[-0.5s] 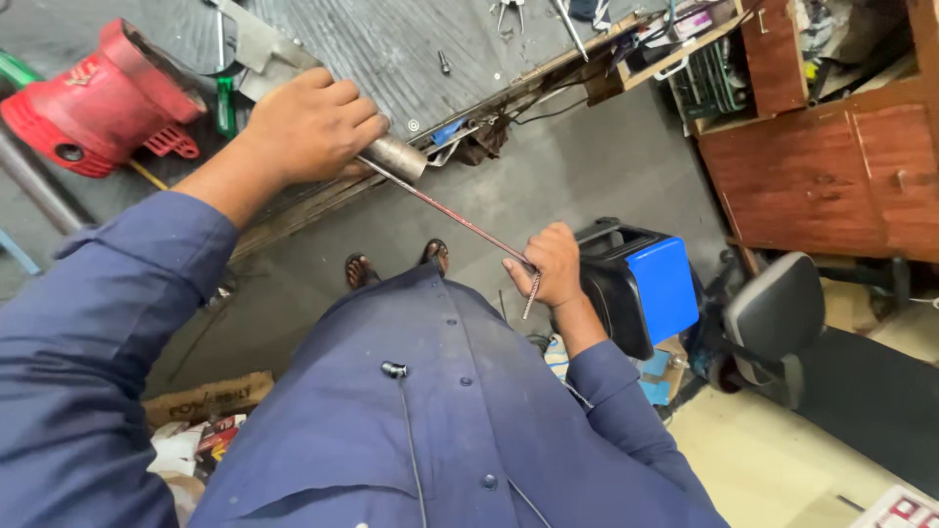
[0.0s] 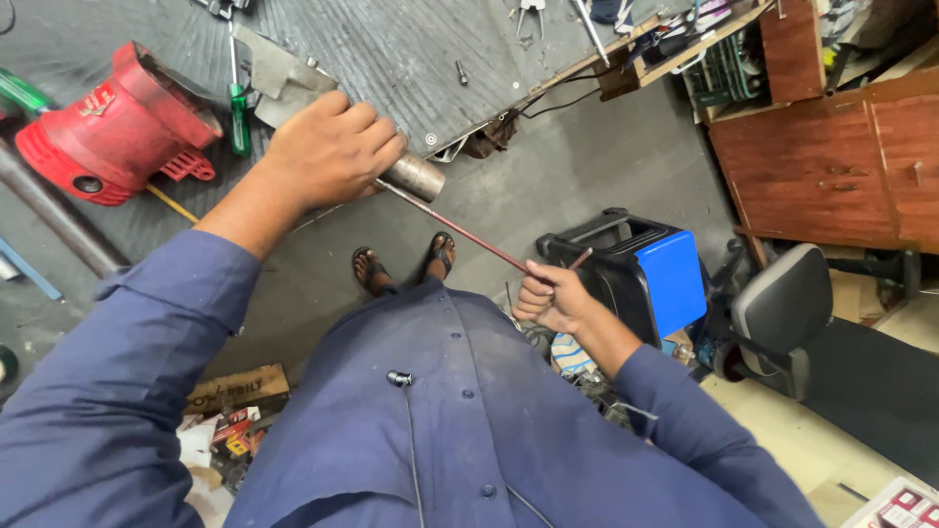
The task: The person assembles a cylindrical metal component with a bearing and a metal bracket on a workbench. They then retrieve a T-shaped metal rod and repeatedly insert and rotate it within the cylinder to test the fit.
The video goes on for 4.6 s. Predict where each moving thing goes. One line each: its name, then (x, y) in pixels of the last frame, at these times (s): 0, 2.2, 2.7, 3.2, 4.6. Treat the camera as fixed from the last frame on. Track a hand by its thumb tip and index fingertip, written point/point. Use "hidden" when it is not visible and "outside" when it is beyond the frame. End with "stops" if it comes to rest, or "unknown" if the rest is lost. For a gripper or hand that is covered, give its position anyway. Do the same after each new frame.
T-shaped red metal rod: (462, 233) (492, 207) (498, 193) (529, 183) (488, 224)
gray metal housing with cylindrical barrel: (332, 117) hidden hidden (444, 88) (444, 88)
right hand: (527, 257)/(552, 291) (532, 256)/(534, 279) (534, 245)/(542, 264) (587, 261)/(569, 277) (519, 309)/(512, 307)

